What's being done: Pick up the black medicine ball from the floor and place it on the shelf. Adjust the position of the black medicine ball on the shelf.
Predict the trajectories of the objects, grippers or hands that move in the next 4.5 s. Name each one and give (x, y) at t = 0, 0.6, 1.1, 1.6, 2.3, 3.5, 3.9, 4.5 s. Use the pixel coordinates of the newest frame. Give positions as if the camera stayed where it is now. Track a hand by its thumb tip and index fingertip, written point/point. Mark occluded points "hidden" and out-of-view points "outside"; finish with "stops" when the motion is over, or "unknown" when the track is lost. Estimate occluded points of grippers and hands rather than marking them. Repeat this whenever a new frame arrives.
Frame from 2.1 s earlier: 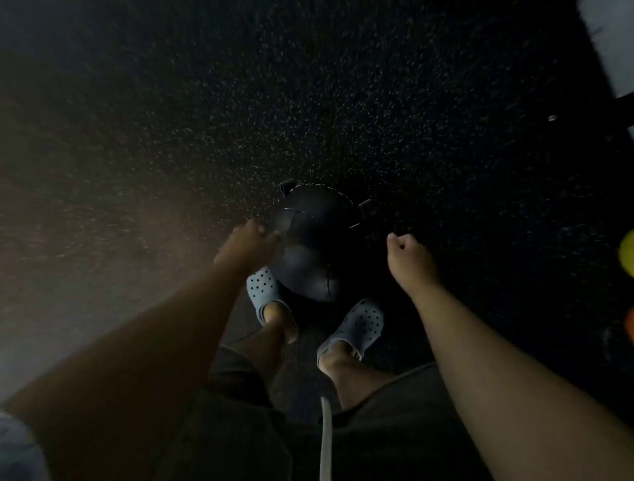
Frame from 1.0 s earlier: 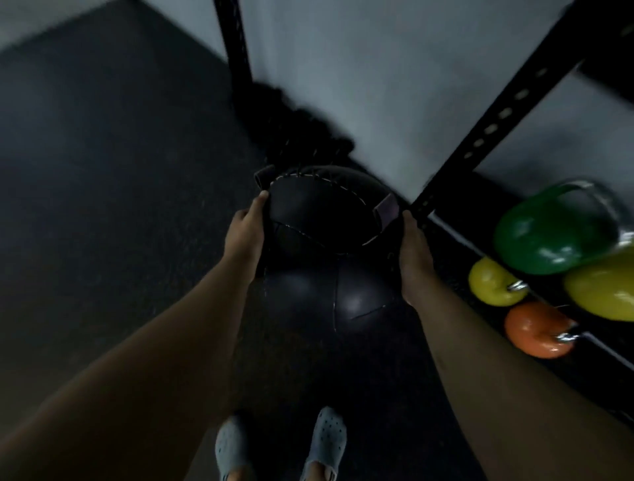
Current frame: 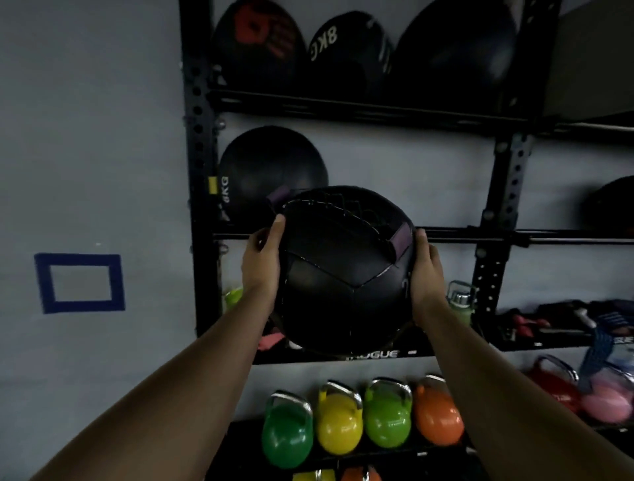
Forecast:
black medicine ball with purple tabs: (345, 270) (390, 188) (381, 188) (378, 194) stops
black 4 kg medicine ball with orange tab: (454, 55) (454, 55) (454, 55) (454, 55) (454, 55) (450, 58) (466, 50) (510, 50)
left hand: (285, 211)/(284, 222) (350, 152)/(340, 159) (352, 149)/(342, 161) (359, 163)/(354, 157) (377, 143)/(369, 139) (465, 30)/(418, 27) (462, 25)/(429, 28) (498, 10)/(470, 15)
right hand: (424, 225)/(408, 234) (444, 160)/(431, 167) (418, 160)/(409, 168) (400, 161)/(393, 164) (424, 145)/(419, 147) (524, 39)/(503, 43) (536, 43)/(524, 43) (606, 45)/(588, 36)

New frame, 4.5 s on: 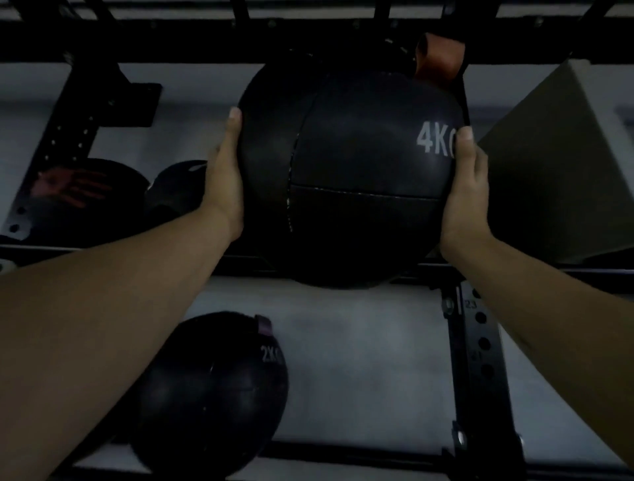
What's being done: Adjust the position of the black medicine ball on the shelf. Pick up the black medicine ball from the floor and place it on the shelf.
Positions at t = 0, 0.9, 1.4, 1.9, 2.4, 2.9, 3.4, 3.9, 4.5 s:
black 4 kg medicine ball with orange tab: (349, 171) (383, 376) (378, 393) (376, 392) (352, 462) stops
left hand: (241, 111)/(264, 135) (277, 319)/(284, 325) (332, 326)/(322, 318) (330, 329)/(320, 319) outside/(309, 434) unknown
right hand: (460, 133)/(456, 137) (502, 332)/(490, 323) (428, 322)/(421, 320) (432, 326)/(424, 317) outside unknown

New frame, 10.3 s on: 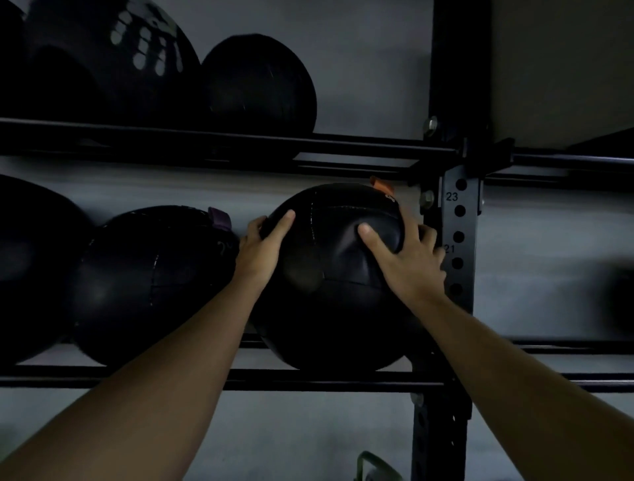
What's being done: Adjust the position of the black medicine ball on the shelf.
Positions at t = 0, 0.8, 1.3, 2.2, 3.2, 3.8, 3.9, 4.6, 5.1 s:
black medicine ball with purple tabs: (154, 286) (154, 286) (154, 286) (154, 286) (116, 286) (144, 286) (144, 287) (142, 289) (145, 281)
black 4 kg medicine ball with orange tab: (337, 278) (341, 278) (346, 284) (325, 290) (79, 259) stops
large black medicine ball with yellow tab: (38, 268) (38, 268) (38, 268) (38, 268) (38, 268) (38, 268) (38, 268) (38, 268) outside
left hand: (293, 206)/(273, 218) (306, 215)/(286, 200) (305, 220)/(286, 205) (262, 223)/(257, 216) (122, 216)/(118, 214) (137, 205)/(126, 217) (138, 206)/(126, 217) (125, 223)/(132, 207) outside
right hand: (360, 220)/(395, 198) (381, 201)/(391, 197) (389, 206)/(383, 202) (343, 194)/(350, 196) (150, 210)/(188, 207) (159, 207)/(193, 206) (157, 210)/(191, 206) (146, 227)/(169, 211) outside

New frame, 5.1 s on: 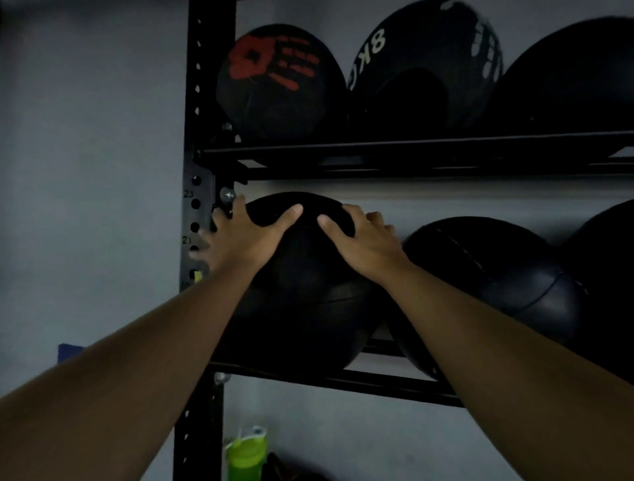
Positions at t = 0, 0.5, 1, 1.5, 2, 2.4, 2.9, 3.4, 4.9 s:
small black ribbed slam ball: (570, 84) (570, 84) (570, 84) (570, 84) (570, 84) (570, 84) (591, 83) (593, 86) (538, 57)
large black medicine ball with yellow tab: (302, 285) (307, 285) (303, 286) (302, 286) (300, 301) stops
left hand: (306, 203)/(241, 194) (277, 207)/(236, 210) (260, 201)/(237, 199) (262, 207)/(236, 201) (325, 159)/(319, 146) (537, 29)/(530, 34) outside/(609, 12) (626, 33)/(589, 21) (303, 30)/(285, 8)
right hand: (320, 217)/(340, 207) (314, 201)/(346, 206) (308, 218)/(340, 202) (315, 220)/(339, 202) (388, 145)/(389, 154) outside outside outside/(623, 29) (370, 25)/(392, 1)

